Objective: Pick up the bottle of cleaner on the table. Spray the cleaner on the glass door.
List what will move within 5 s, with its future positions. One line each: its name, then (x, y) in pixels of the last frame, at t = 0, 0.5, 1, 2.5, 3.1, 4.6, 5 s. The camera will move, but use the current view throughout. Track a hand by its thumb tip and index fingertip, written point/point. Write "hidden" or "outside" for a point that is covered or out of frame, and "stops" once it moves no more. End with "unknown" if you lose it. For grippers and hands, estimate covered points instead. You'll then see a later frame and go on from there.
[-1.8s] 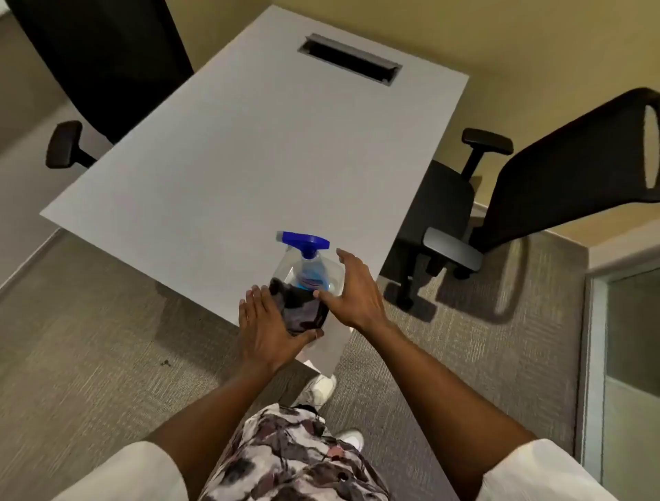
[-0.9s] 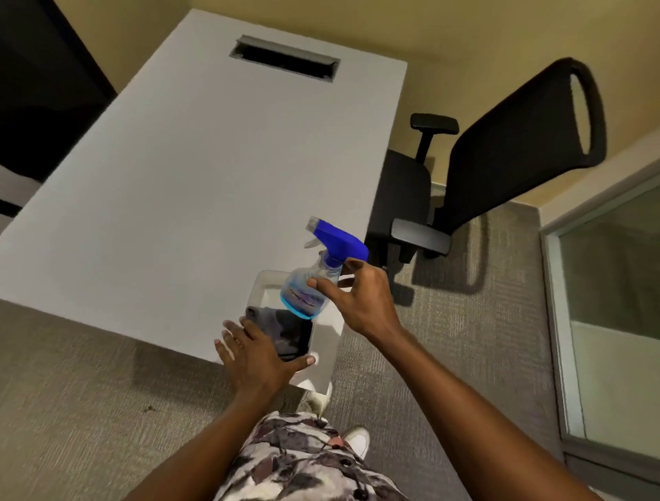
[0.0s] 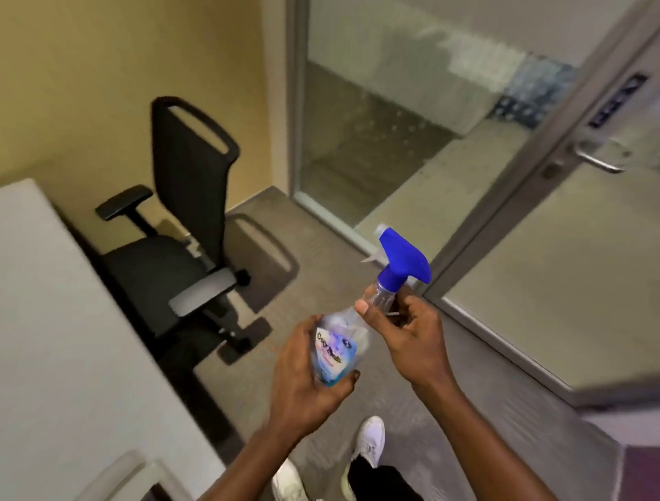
clear spray bottle with blue nozzle: (361, 318) (532, 266) outside outside outside outside (522, 164)
left hand: (355, 376)/(327, 322) (497, 325)/(498, 266) (653, 261)/outside outside outside (651, 206)/(613, 148) (503, 218)/(478, 178)
right hand: (362, 303)/(368, 294) (563, 225)/(560, 212) outside outside outside outside (514, 165)/(516, 153)

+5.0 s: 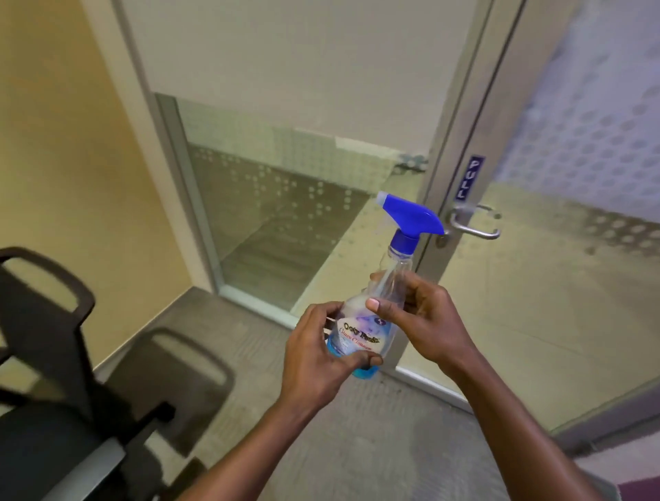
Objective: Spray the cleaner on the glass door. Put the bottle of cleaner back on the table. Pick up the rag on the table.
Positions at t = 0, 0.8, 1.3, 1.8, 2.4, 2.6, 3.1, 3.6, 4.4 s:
clear spray bottle with blue nozzle: (378, 300) (173, 442) outside outside outside outside outside stops
left hand: (381, 360)/(346, 310) (195, 493)/(144, 484) outside outside outside outside outside outside outside
right hand: (371, 302)/(375, 280) (173, 459)/(159, 420) outside outside outside outside outside outside outside

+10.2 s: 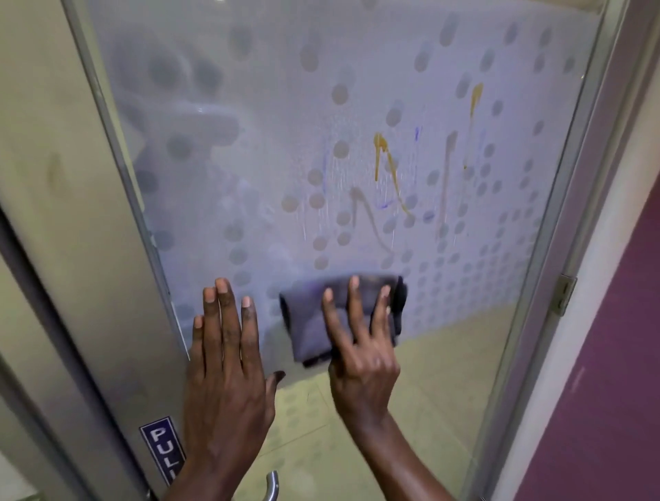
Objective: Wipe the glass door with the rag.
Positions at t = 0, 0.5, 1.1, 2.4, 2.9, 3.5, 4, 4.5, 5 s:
folded dark grey rag: (342, 317) (354, 323) (379, 320) (451, 301) (507, 223) (541, 194) (550, 183) (499, 250) (548, 126)
left hand: (276, 376)/(236, 295) (279, 360)/(273, 277) (302, 343)/(305, 272) (359, 336)/(369, 268) (387, 334)/(398, 262) (408, 327)/(420, 259) (404, 327)/(419, 260) (416, 327)/(425, 258) (408, 321)/(420, 246)
right hand: (362, 341)/(334, 288) (380, 356)/(349, 299) (399, 352)/(374, 295) (454, 337)/(449, 277) (504, 263)/(511, 206) (539, 237)/(545, 180) (553, 223)/(555, 171) (503, 268)/(497, 230) (543, 168)/(550, 106)

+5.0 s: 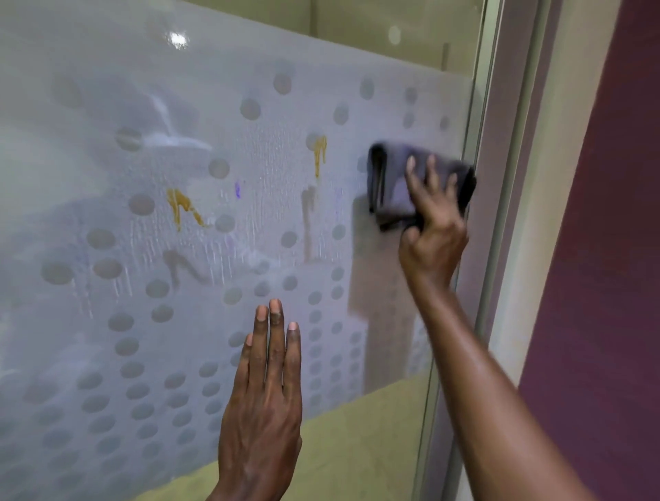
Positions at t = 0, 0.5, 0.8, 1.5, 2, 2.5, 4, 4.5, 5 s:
folded dark grey rag: (418, 186) (419, 144) (405, 166) (410, 101) (389, 114) (363, 151) (321, 53) (285, 233) (255, 215)
left hand: (268, 413)/(277, 319) (258, 382)/(281, 337) (259, 370)/(278, 335) (309, 434)/(276, 350) (325, 423)/(286, 333) (305, 392)/(253, 345) (255, 396)/(188, 339) (236, 405)/(156, 344) (216, 405)/(127, 347)
right hand: (419, 231)/(415, 165) (426, 191)/(423, 121) (408, 209)/(404, 140) (403, 152)/(406, 69) (387, 150)/(370, 79) (357, 181)/(345, 115) (317, 99)/(294, 2) (291, 261)/(265, 198) (269, 248)/(229, 179)

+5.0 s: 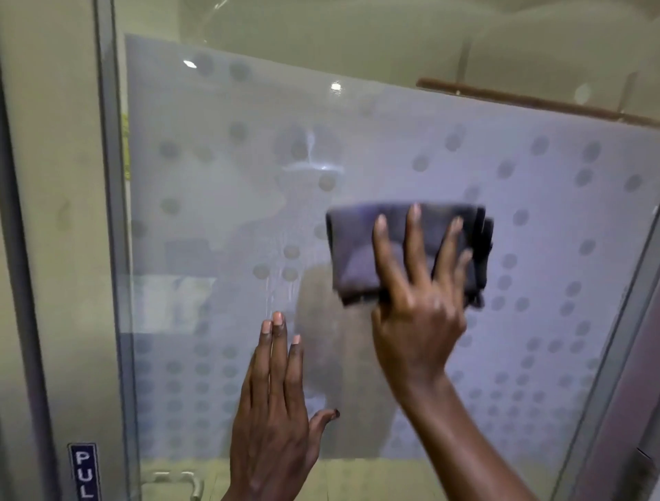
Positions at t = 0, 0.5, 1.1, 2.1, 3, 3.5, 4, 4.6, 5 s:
folded dark grey rag: (409, 254) (406, 132) (357, 224) (296, 101) (245, 110) (221, 246) (204, 215) (210, 135) (409, 133)
left hand: (339, 409)/(290, 337) (312, 410)/(252, 338) (284, 414)/(222, 344) (244, 388)/(184, 312) (219, 391)/(151, 321) (211, 394)/(135, 324) (210, 397)/(142, 329) (274, 392)/(215, 306) (270, 392)/(220, 317)
right hand: (413, 284)/(396, 222) (389, 162)/(377, 92) (347, 249)/(335, 191) (277, 120)/(268, 59) (231, 129)/(220, 67) (201, 265)/(196, 217) (193, 236)/(183, 184) (188, 160)/(181, 101) (387, 193)/(400, 86)

